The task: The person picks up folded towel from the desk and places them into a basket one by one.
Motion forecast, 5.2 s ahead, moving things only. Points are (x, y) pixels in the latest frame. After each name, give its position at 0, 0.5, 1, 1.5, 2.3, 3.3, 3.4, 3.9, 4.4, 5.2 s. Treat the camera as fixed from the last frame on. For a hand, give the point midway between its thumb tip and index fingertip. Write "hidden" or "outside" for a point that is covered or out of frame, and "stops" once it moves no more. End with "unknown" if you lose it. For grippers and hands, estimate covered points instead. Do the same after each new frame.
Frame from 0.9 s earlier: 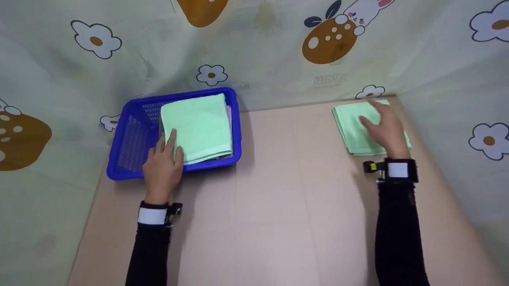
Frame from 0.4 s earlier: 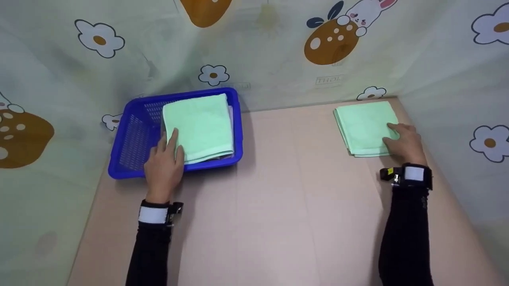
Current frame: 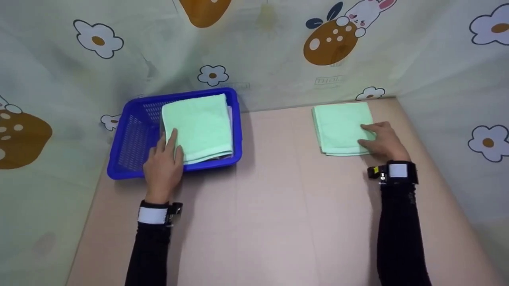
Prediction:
folded light green towel: (344, 129) (292, 135) (273, 141) (273, 142) (273, 143) (274, 147) (275, 152) (276, 178) stops
left hand: (174, 139) (175, 139) (174, 139) (174, 139) (198, 141) (256, 169) (256, 173) (253, 193) (249, 179) (252, 177)
right hand: (355, 136) (304, 142) (284, 149) (288, 147) (288, 148) (290, 150) (291, 155) (295, 180) (295, 164) (292, 167)

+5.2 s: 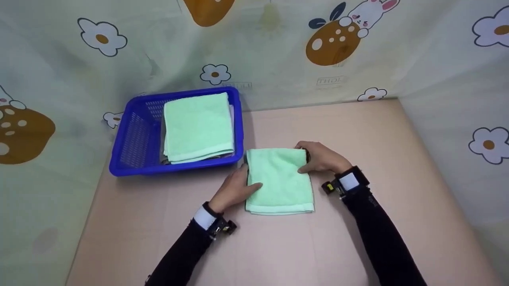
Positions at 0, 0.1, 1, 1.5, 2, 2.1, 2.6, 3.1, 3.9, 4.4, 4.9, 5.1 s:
folded light green towel: (279, 180) (279, 180) (282, 176) (280, 167) (270, 156) (266, 152) (230, 129) (203, 117) (196, 119) stops
left hand: (253, 176) (254, 175) (258, 176) (252, 167) (238, 160) (234, 155) (197, 134) (178, 126) (175, 133) stops
right hand: (293, 166) (293, 167) (302, 165) (303, 155) (293, 133) (291, 128) (261, 111) (229, 100) (223, 104) (220, 109) stops

